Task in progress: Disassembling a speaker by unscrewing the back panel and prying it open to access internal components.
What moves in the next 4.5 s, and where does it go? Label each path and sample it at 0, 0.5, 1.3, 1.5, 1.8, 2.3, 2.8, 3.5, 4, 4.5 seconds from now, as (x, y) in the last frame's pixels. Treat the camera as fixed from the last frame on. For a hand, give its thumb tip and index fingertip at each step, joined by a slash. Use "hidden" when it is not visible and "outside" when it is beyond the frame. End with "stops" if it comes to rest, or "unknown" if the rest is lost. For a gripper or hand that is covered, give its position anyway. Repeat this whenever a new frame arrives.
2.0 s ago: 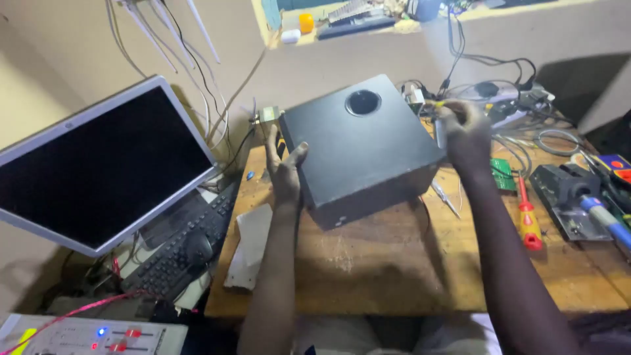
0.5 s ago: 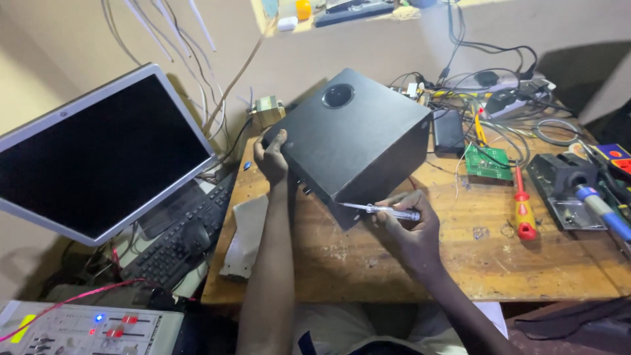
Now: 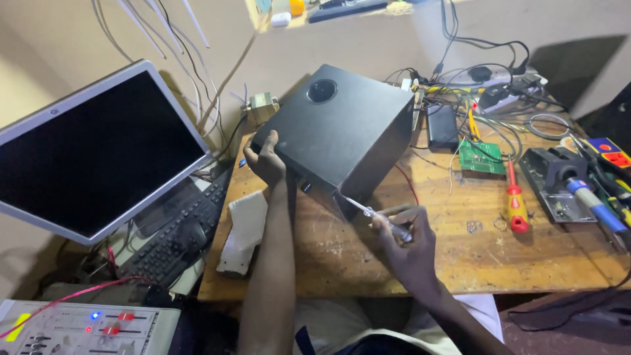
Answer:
clear-handled tester screwdriver: (377, 217) (366, 217) (373, 206) (369, 218) (359, 224) (357, 209) (340, 218) (332, 224) (347, 218) (347, 211)
left hand: (273, 132)/(259, 133) (273, 132)/(260, 135) (274, 135)/(262, 135) (275, 136)/(263, 134) (274, 137)/(259, 136) (272, 131)/(260, 134) (273, 137)/(263, 137) (270, 139)/(260, 137) (311, 166)/(263, 156) (327, 196)/(279, 166)
right hand: (374, 219)/(395, 221) (359, 225)/(379, 229) (377, 212)/(384, 212) (370, 223)/(385, 229) (361, 242)/(374, 242) (354, 217)/(352, 201) (340, 223)/(335, 212) (332, 229)/(332, 222) (342, 226)/(342, 216) (344, 206)/(359, 207)

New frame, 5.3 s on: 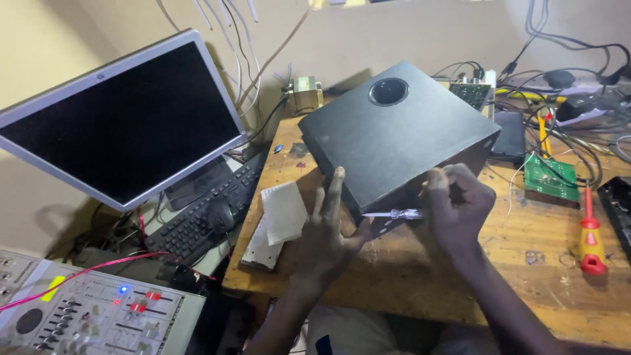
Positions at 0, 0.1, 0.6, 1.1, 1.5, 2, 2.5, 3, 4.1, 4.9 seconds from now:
clear-handled tester screwdriver: (398, 214) (401, 215) (398, 217) (402, 232) (423, 229) (418, 223) (401, 221) (407, 231) (395, 239) (380, 226)
left hand: (371, 220)/(340, 169) (374, 219)/(344, 168) (373, 218)/(348, 174) (376, 226)/(345, 177) (393, 224)/(361, 183) (388, 224)/(357, 183) (382, 221)/(350, 181) (377, 228)/(345, 182) (377, 224)/(342, 183) (385, 221)/(343, 179)
right hand: (434, 168)/(432, 192) (448, 161)/(440, 191) (417, 173)/(425, 191) (404, 236)/(407, 231) (418, 227)/(426, 230) (416, 224)/(422, 223) (400, 218)/(408, 222) (402, 237)/(408, 230) (392, 243)/(399, 239) (379, 229)/(389, 238)

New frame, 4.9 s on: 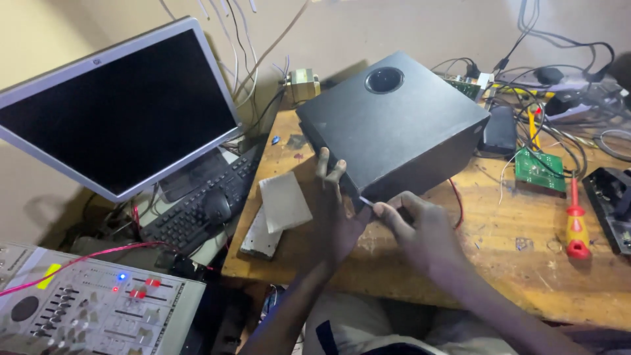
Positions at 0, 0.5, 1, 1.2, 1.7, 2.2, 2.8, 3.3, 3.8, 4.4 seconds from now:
clear-handled tester screwdriver: (380, 209) (378, 212) (354, 209) (350, 209) (370, 205) (353, 204) (369, 203) (371, 213) (361, 208) (374, 213)
left hand: (384, 205)/(344, 163) (377, 210)/(345, 162) (374, 202)/(341, 165) (374, 202)/(339, 167) (373, 204)/(339, 169) (377, 202)/(341, 164) (373, 205)/(344, 168) (365, 207)/(344, 163) (361, 203)/(343, 166) (362, 211)/(348, 168)
right hand: (379, 211)/(388, 221) (374, 216)/(386, 215) (360, 211)/(351, 225) (354, 212)/(341, 224) (367, 203)/(383, 218) (355, 202)/(348, 220) (371, 205)/(380, 217) (371, 213)/(374, 215) (357, 216)/(358, 221) (380, 218)/(377, 220)

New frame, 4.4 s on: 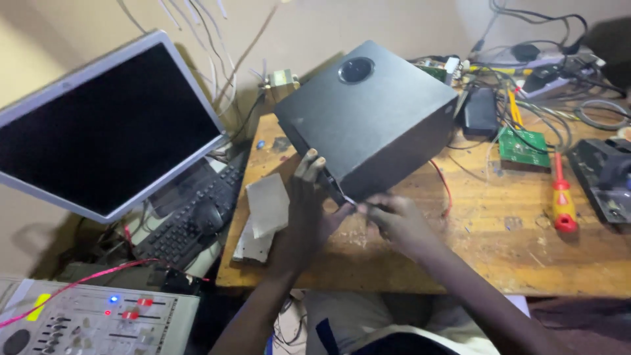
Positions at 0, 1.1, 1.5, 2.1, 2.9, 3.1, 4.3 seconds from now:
black speaker box: (366, 122) (367, 118) (364, 118) (364, 113) (363, 112) (363, 110) (388, 124)
clear-handled tester screwdriver: (359, 206) (363, 213) (355, 206) (340, 207) (360, 202) (359, 201) (418, 204)
left hand: (349, 206)/(328, 164) (359, 199)/(319, 156) (353, 185)/(332, 142) (356, 175)/(334, 141) (336, 181)/(322, 146) (335, 182)/(322, 147) (355, 188)/(354, 118)
right hand: (365, 211)/(362, 214) (371, 225)/(364, 220) (361, 214)/(364, 220) (336, 219)/(338, 217) (361, 206)/(366, 205) (366, 216)/(366, 206) (432, 206)/(426, 207)

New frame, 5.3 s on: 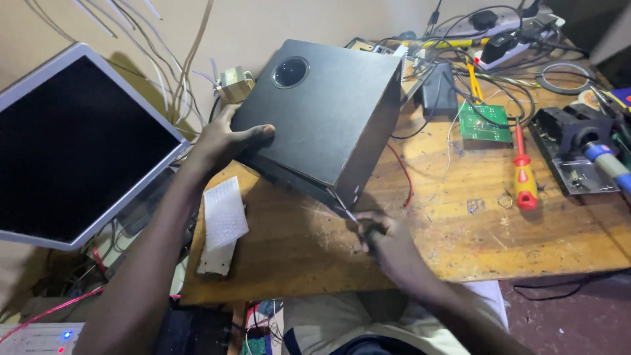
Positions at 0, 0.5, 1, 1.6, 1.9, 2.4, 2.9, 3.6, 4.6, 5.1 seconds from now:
black speaker box: (321, 123) (316, 125) (313, 125) (313, 129) (314, 128) (311, 131) (301, 132) (283, 133) (288, 131) (286, 136)
clear-handled tester screwdriver: (351, 216) (358, 207) (347, 215) (349, 213) (341, 207) (353, 221) (288, 175) (258, 147) (233, 124) (230, 134)
left hand: (274, 127)/(248, 109) (270, 131)/(256, 111) (272, 127)/(257, 113) (268, 131)/(256, 114) (268, 128)/(255, 111) (234, 127)/(221, 116) (225, 133)/(213, 136) (214, 133)/(199, 132) (207, 130)/(193, 135) (204, 135)/(191, 142)
right hand: (364, 234)/(352, 223) (366, 212)/(362, 206) (353, 231)/(343, 224) (353, 219)/(347, 213) (345, 219)/(350, 219) (359, 230)/(361, 220) (298, 180)/(292, 172) (247, 158)/(252, 151) (214, 113)/(198, 112) (209, 93)/(199, 91)

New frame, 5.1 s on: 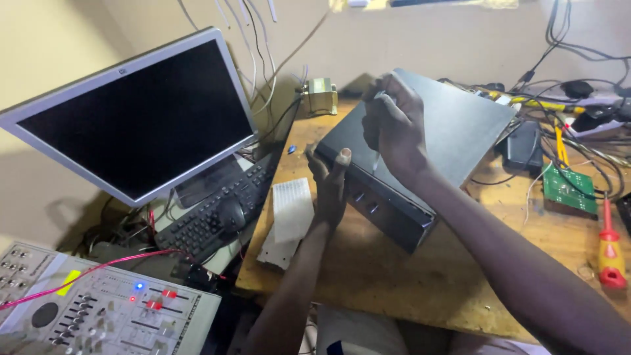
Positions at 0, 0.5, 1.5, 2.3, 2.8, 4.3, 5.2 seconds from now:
black speaker box: (414, 156) (414, 157) (413, 158) (415, 156) (416, 154) (417, 154) (428, 138)
clear-handled tester screwdriver: (379, 143) (378, 159) (388, 169) (388, 169) (388, 157) (446, 140) (497, 209)
left hand: (349, 138)/(310, 139) (352, 140)/(313, 136) (353, 144)/(326, 136) (358, 140)/(322, 133) (377, 170)/(329, 160) (373, 182)/(301, 152) (431, 151)/(410, 157)
right hand: (374, 104)/(366, 100) (380, 103)/(385, 106) (374, 127)/(374, 124) (377, 129)/(373, 126) (377, 144)/(365, 137) (421, 126)/(420, 113) (457, 205)/(480, 168)

